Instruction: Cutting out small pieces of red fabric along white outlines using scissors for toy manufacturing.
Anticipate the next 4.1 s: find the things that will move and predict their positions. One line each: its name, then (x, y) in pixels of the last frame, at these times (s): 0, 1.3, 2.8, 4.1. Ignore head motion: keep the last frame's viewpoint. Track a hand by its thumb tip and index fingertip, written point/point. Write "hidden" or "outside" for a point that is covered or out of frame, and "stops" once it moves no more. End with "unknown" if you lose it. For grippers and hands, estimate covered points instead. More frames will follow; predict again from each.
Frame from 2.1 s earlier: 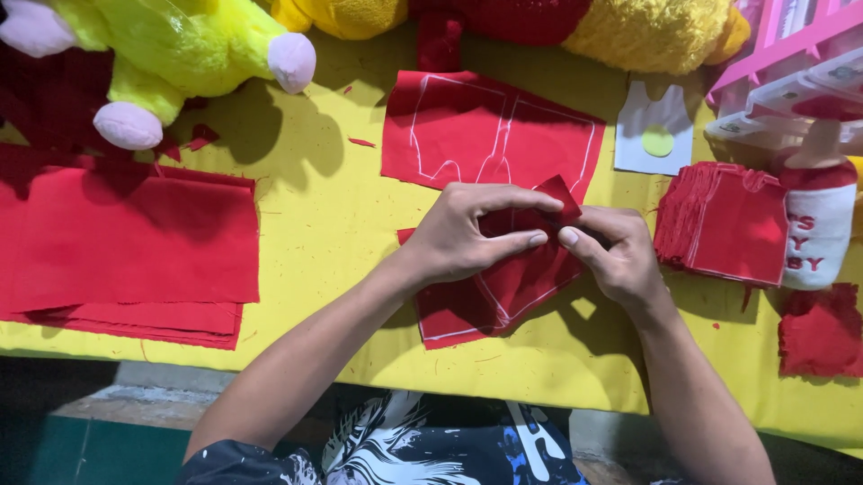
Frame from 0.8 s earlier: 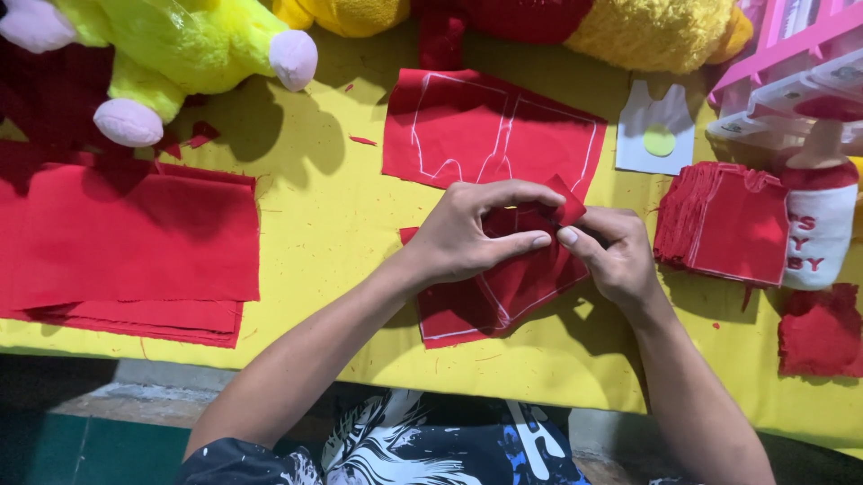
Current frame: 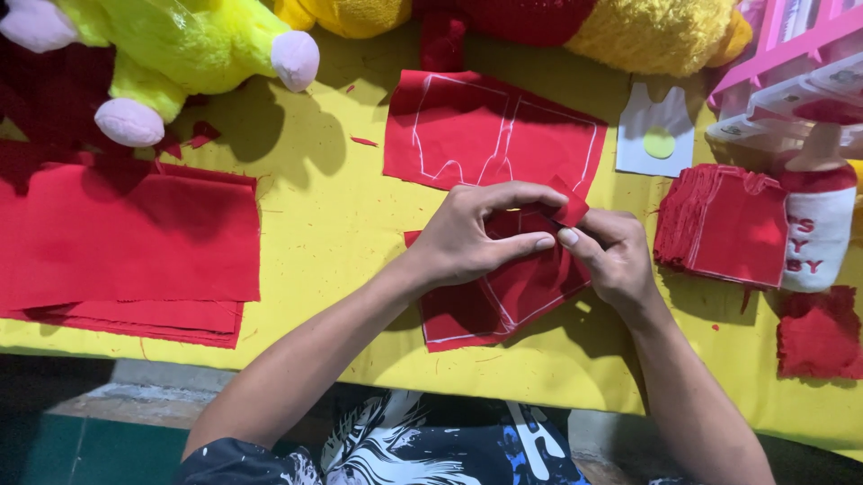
black thread snips: hidden (561, 226) (621, 196) (610, 223)
left hand: (557, 240)/(567, 197) (538, 225)/(561, 181) (539, 226)/(542, 225) (528, 251)/(546, 238)
right hand: (566, 234)/(555, 238) (568, 234)/(553, 231) (596, 217)/(590, 210) (593, 232)/(570, 212)

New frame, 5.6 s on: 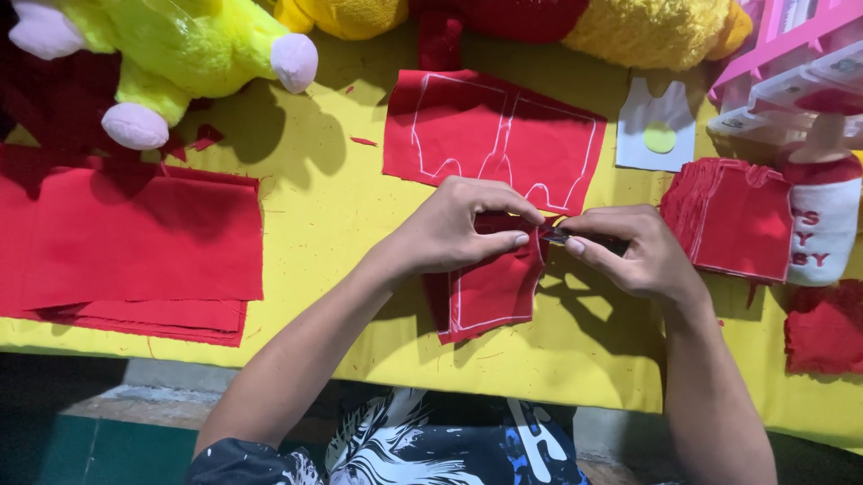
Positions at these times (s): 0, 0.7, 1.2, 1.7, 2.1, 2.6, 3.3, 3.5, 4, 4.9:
red fabric piece with white outlines: (491, 284) (492, 285) (492, 285) (492, 286) (492, 286) (492, 287) (498, 285) (501, 283) (506, 284) (511, 285)
black thread snips: (577, 238) (581, 238) (581, 238) (581, 238) (584, 241) (583, 241) (582, 239) (605, 231) (600, 215) (608, 218)
left hand: (526, 239)/(541, 223) (529, 241)/(547, 227) (531, 243)/(548, 228) (532, 246)/(550, 231) (533, 247)/(552, 232) (531, 250)/(552, 235) (527, 242)/(552, 222) (528, 239)/(553, 216) (540, 249)/(568, 197) (525, 238)/(551, 222)
right hand: (569, 242)/(554, 235) (565, 234)/(554, 248) (567, 236)/(569, 258) (562, 236)/(568, 260) (562, 238)/(573, 264) (561, 240)/(575, 265) (578, 239)/(562, 240) (622, 215)/(588, 215) (567, 229)/(553, 205) (575, 234)/(569, 233)

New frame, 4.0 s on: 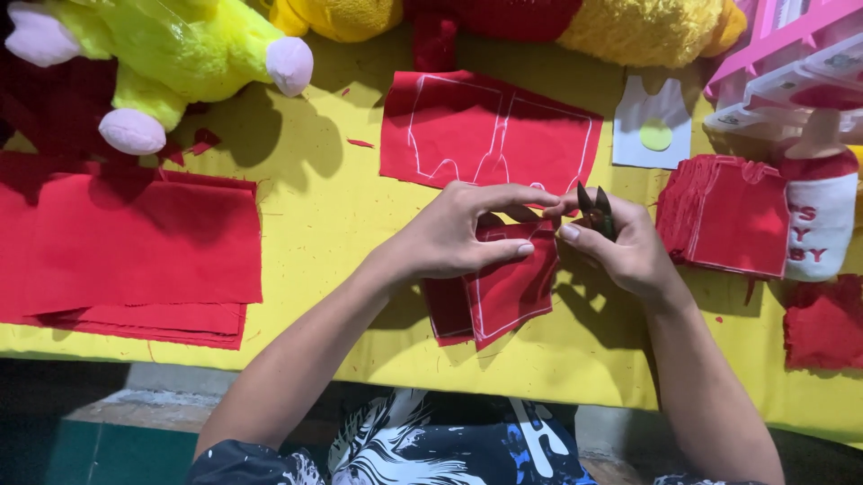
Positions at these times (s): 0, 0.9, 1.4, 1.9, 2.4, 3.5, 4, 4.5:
red fabric piece with white outlines: (503, 284) (509, 284) (497, 305) (504, 282) (494, 273) (516, 188) (522, 186) (527, 205)
black thread snips: (596, 214) (604, 217) (585, 233) (606, 230) (595, 238) (651, 192) (642, 190) (622, 197)
left hand: (536, 248)/(563, 196) (521, 238)/(547, 221) (515, 255)/(528, 254) (501, 242)/(511, 231) (503, 227)/(509, 219) (465, 155)/(446, 56) (505, 188)/(526, 163) (507, 210)/(527, 200)
right hand: (563, 228)/(549, 205) (572, 233)/(566, 232) (550, 258)/(530, 231) (562, 245)/(561, 244) (553, 250)/(544, 246) (596, 196)/(597, 193) (594, 189)/(592, 183) (572, 201)/(575, 194)

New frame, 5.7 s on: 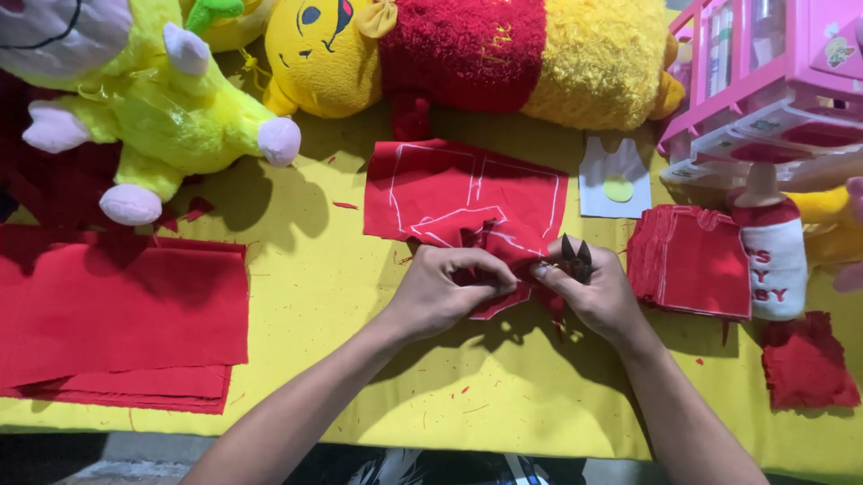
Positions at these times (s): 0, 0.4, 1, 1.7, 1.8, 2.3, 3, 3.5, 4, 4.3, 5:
red fabric piece with white outlines: (496, 248) (498, 248) (488, 243) (482, 236) (484, 233) (481, 233) (479, 230) (478, 235) stops
black thread snips: (576, 261) (575, 261) (567, 283) (554, 278) (552, 278) (556, 281) (549, 271) (549, 270) (549, 266) (548, 265) (552, 278)
left hand: (508, 285)/(515, 278) (510, 286)/(517, 267) (508, 283)/(514, 266) (503, 269)/(508, 247) (505, 270)/(509, 246) (503, 269)/(511, 249) (506, 265)/(508, 241) (511, 267)/(513, 243) (514, 262)/(511, 238) (515, 263)/(510, 238) (514, 274)/(515, 248)
right hand: (538, 268)/(535, 262) (535, 266)/(531, 260) (562, 294)/(527, 275) (539, 288)/(523, 255) (537, 287)/(520, 256) (540, 281)/(523, 266) (540, 272)/(523, 261) (539, 269)/(519, 259) (541, 268)/(523, 255) (541, 268)/(524, 257) (535, 278)/(520, 264)

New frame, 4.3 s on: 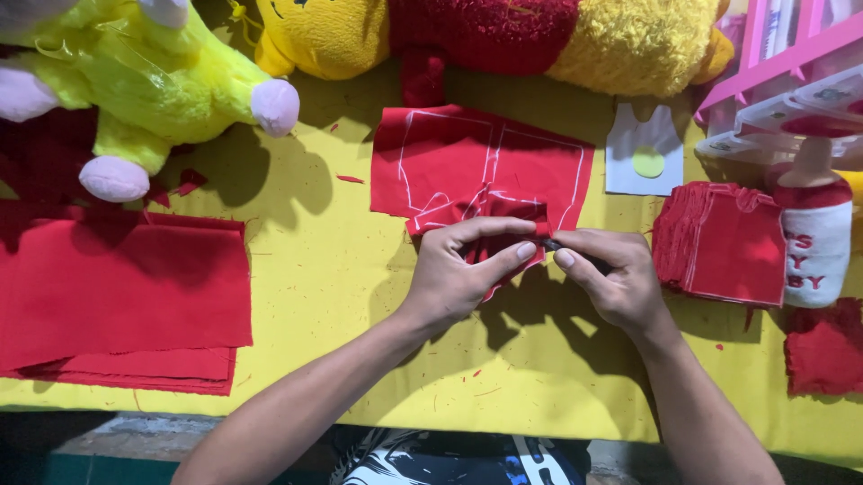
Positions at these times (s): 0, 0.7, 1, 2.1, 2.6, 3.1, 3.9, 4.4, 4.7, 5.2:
black thread snips: (570, 251) (574, 264) (575, 264) (576, 266) (575, 265) (578, 267) stops
left hand: (539, 252)/(534, 223) (536, 263)/(539, 234) (535, 264)/(538, 239) (529, 264)/(539, 243) (529, 263)/(538, 243) (531, 264)/(540, 243) (536, 266)/(545, 247) stops
right hand: (563, 254)/(545, 240) (556, 264)/(540, 248) (557, 263)/(541, 254) (559, 264)/(543, 258) (558, 263)/(542, 259) (557, 263)/(539, 255) (551, 266)/(536, 257) (550, 267)/(541, 267) (549, 265)/(551, 281) (551, 265)/(553, 282)

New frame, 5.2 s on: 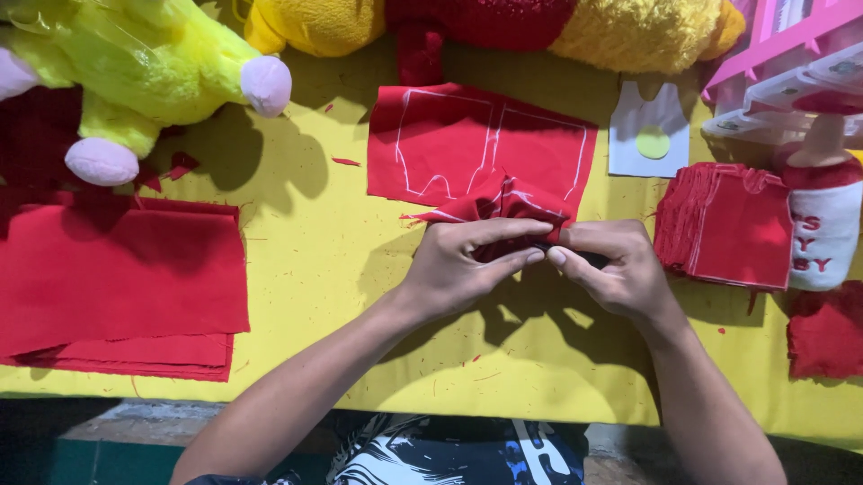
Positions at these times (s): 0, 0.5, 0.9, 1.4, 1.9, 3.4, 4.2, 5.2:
black thread snips: (580, 256) (579, 255) (581, 255) (581, 247) (578, 246) (577, 246) (575, 242) (582, 237)
left hand: (539, 253)/(547, 228) (540, 255)/(546, 230) (540, 255)/(545, 227) (524, 242)/(547, 217) (529, 241)/(541, 219) (541, 248)/(544, 218) (551, 243)/(543, 209) (539, 237)/(548, 195)
right hand: (551, 248)/(553, 266) (553, 249)/(558, 270) (554, 249)/(552, 263) (559, 241)/(550, 248) (559, 242)/(545, 237) (557, 239)/(555, 254) (556, 230)/(549, 244) (562, 253)/(554, 220)

